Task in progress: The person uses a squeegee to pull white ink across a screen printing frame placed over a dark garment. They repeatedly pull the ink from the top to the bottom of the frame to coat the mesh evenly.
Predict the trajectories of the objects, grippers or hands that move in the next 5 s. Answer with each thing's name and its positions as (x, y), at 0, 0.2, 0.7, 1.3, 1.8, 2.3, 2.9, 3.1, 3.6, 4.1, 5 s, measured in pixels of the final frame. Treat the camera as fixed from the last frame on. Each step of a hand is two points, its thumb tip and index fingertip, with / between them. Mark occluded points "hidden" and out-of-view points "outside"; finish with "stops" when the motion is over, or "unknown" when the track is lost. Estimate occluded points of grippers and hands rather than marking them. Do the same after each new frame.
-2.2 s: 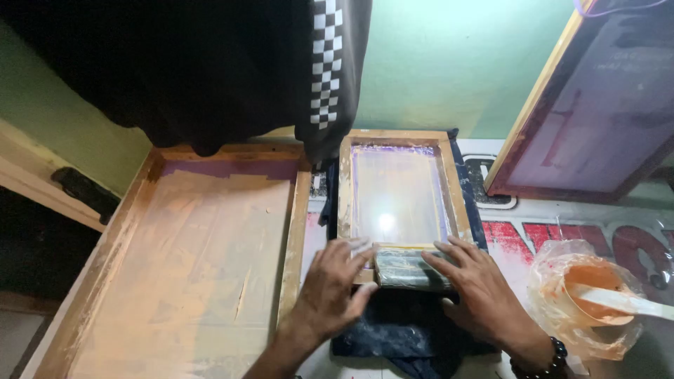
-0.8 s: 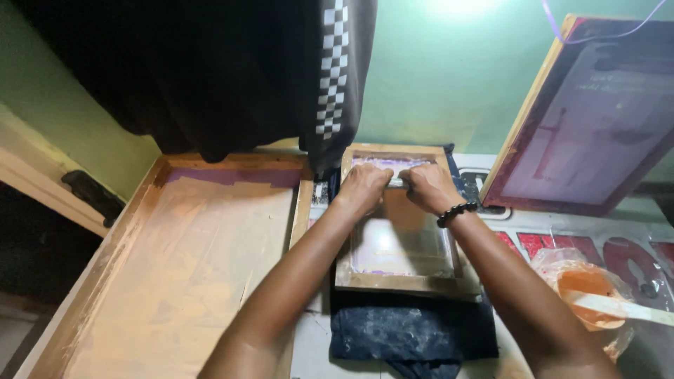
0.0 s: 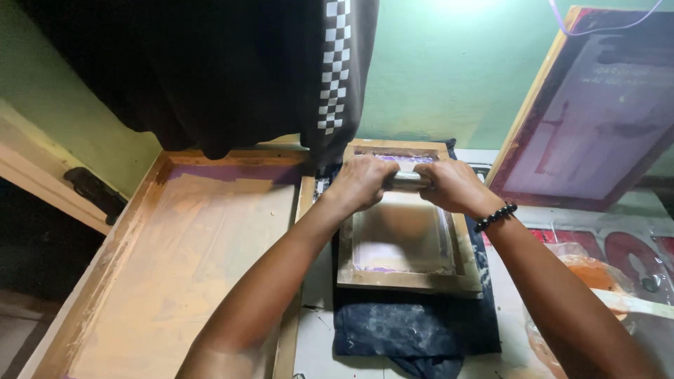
small silver-grey squeegee: (408, 180) (401, 173) (404, 184) (399, 177) (398, 182) (405, 223) (398, 191) (393, 165) (396, 208) (394, 199) (392, 203)
left hand: (381, 188)/(388, 176) (384, 182)/(385, 174) (378, 186)/(389, 175) (374, 180)/(383, 169) (373, 187)/(381, 181) (382, 229)/(387, 222) (375, 192)/(384, 184) (369, 174)/(377, 164) (368, 221)/(377, 206) (373, 210)/(379, 205) (369, 212)/(375, 200)
right hand: (424, 193)/(427, 184) (416, 183)/(413, 175) (416, 199)/(421, 189) (415, 185)/(416, 181) (402, 197)/(412, 186) (411, 239)/(425, 225) (416, 201)/(418, 195) (404, 176)/(409, 169) (403, 222)/(411, 209) (407, 206)/(403, 201) (399, 216)/(410, 206)

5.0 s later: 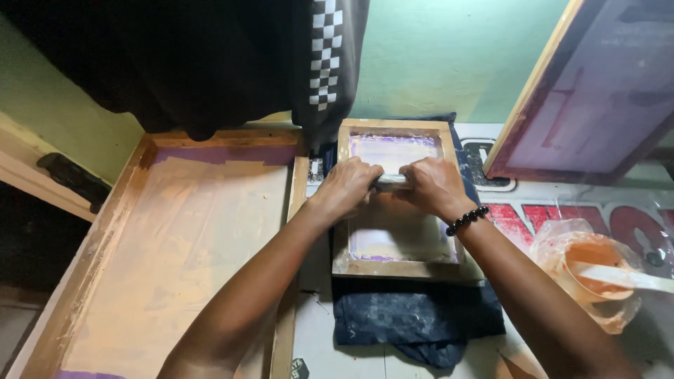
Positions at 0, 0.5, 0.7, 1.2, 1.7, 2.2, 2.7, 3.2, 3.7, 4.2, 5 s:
small silver-grey squeegee: (392, 182) (403, 176) (394, 181) (390, 148) (395, 200) (394, 181) (392, 136) (397, 203) (391, 190) (388, 147) (379, 145)
left hand: (368, 191)/(374, 179) (382, 189)/(386, 179) (376, 195)/(383, 187) (378, 157)/(377, 148) (380, 210)/(378, 198) (373, 194)/(377, 188) (379, 141)/(379, 132) (379, 212)/(377, 201) (373, 206)/(372, 201) (374, 155)/(375, 145) (366, 152)/(367, 140)
right hand: (399, 195)/(411, 184) (411, 188)/(418, 177) (410, 195)/(409, 186) (397, 164)/(402, 150) (404, 216)/(414, 205) (413, 189)/(409, 184) (407, 144)/(414, 142) (415, 208)/(422, 212) (405, 190)/(401, 189) (399, 160)/(409, 150) (385, 163)/(393, 147)

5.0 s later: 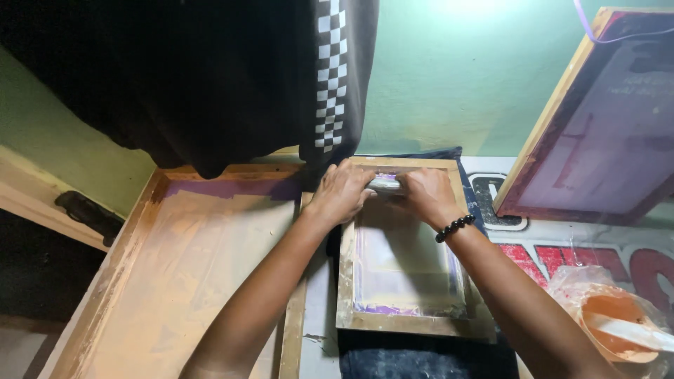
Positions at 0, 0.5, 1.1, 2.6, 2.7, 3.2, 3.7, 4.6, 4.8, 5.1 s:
small silver-grey squeegee: (385, 184) (396, 273) (407, 244) (410, 229) (404, 192) (402, 220) (415, 259) (402, 189) (406, 226) (415, 275)
left hand: (372, 193)/(374, 180) (379, 285)/(377, 272) (383, 252)/(381, 250) (382, 236)/(384, 229) (383, 201)/(384, 190) (382, 228)/(380, 219) (393, 264)/(389, 259) (383, 193)/(383, 185) (386, 233)/(383, 226) (398, 281)/(389, 278)
right hand: (392, 202)/(400, 185) (418, 278)/(422, 273) (434, 259)/(430, 250) (433, 249)/(435, 238) (427, 209)/(429, 198) (419, 232)/(431, 225) (430, 273)/(438, 265) (413, 206)/(422, 189) (420, 242)/(432, 231) (437, 293)/(445, 286)

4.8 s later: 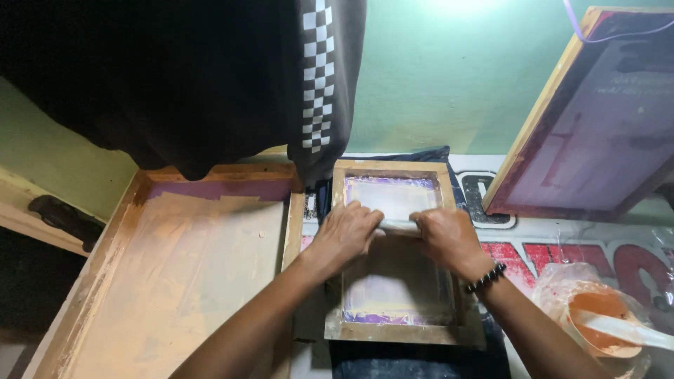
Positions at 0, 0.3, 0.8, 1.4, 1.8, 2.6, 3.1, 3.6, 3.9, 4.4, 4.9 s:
small silver-grey squeegee: (397, 226) (406, 277) (376, 199) (397, 216) (396, 214) (389, 278) (392, 248) (382, 189) (391, 252) (394, 188) (403, 265)
left hand: (376, 234)/(374, 227) (389, 283)/(380, 280) (357, 208)/(359, 194) (375, 226)/(380, 217) (373, 223)/(371, 217) (370, 288)/(366, 279) (367, 268)/(367, 257) (367, 196)/(366, 188) (368, 262)/(369, 253) (377, 195)/(377, 187) (382, 270)/(378, 260)
right hand: (411, 242)/(423, 231) (428, 293)/(436, 286) (386, 215)/(398, 206) (419, 227)/(409, 213) (426, 230)/(425, 223) (407, 286)/(417, 284) (414, 252)/(408, 248) (396, 198)/(407, 193) (410, 250)/(421, 257) (405, 204)/(412, 188) (424, 272)/(431, 273)

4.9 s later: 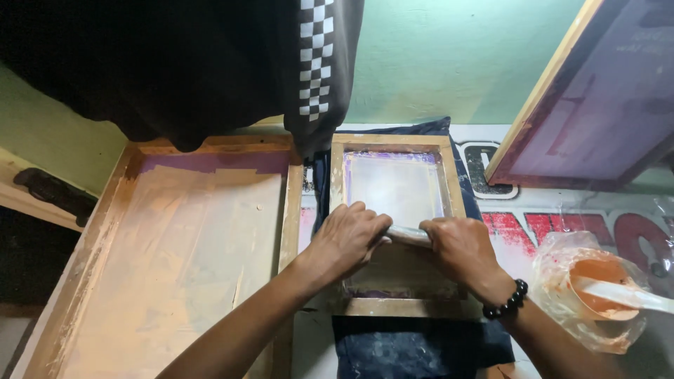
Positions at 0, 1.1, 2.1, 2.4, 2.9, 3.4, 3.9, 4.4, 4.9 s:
small silver-grey squeegee: (406, 236) (397, 172) (394, 258) (398, 216) (397, 188) (388, 190) (410, 194) (403, 191) (391, 177)
left hand: (386, 240)/(382, 231) (375, 180)/(375, 169) (375, 269)/(375, 257) (379, 222)/(379, 214) (372, 192)/(371, 190) (364, 199)/(366, 189) (386, 203)/(393, 188) (378, 196)/(378, 190) (373, 182)/(375, 171)
right hand: (428, 243)/(434, 244) (416, 190)/(423, 181) (415, 251)/(422, 261) (415, 230)/(426, 217) (429, 206)/(427, 200) (406, 199)/(418, 197) (422, 209)/(423, 193) (424, 212)/(428, 199) (404, 193)/(414, 183)

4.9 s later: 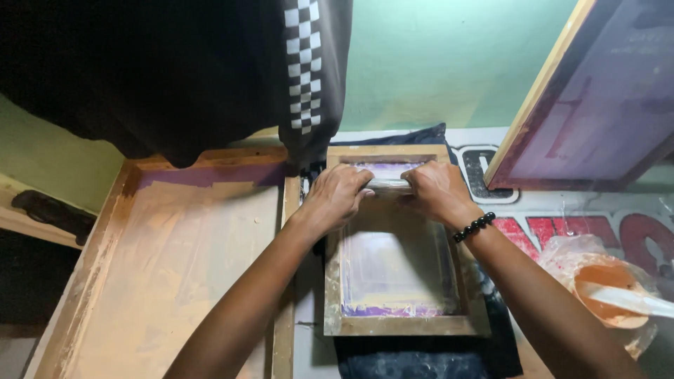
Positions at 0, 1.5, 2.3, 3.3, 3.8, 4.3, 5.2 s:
small silver-grey squeegee: (388, 185) (381, 169) (399, 192) (405, 278) (398, 270) (384, 209) (391, 230)
left hand: (369, 192)/(370, 181) (362, 178)/(365, 163) (378, 205)/(381, 186) (383, 284)/(383, 271) (375, 271)/(373, 266) (363, 231)/(363, 220) (366, 235)/(365, 235)
right hand: (401, 201)/(412, 190) (397, 189)/(409, 175) (413, 206)/(419, 193) (428, 292)/(441, 284) (424, 293)/(433, 278) (408, 209)/(398, 205) (425, 240)/(415, 230)

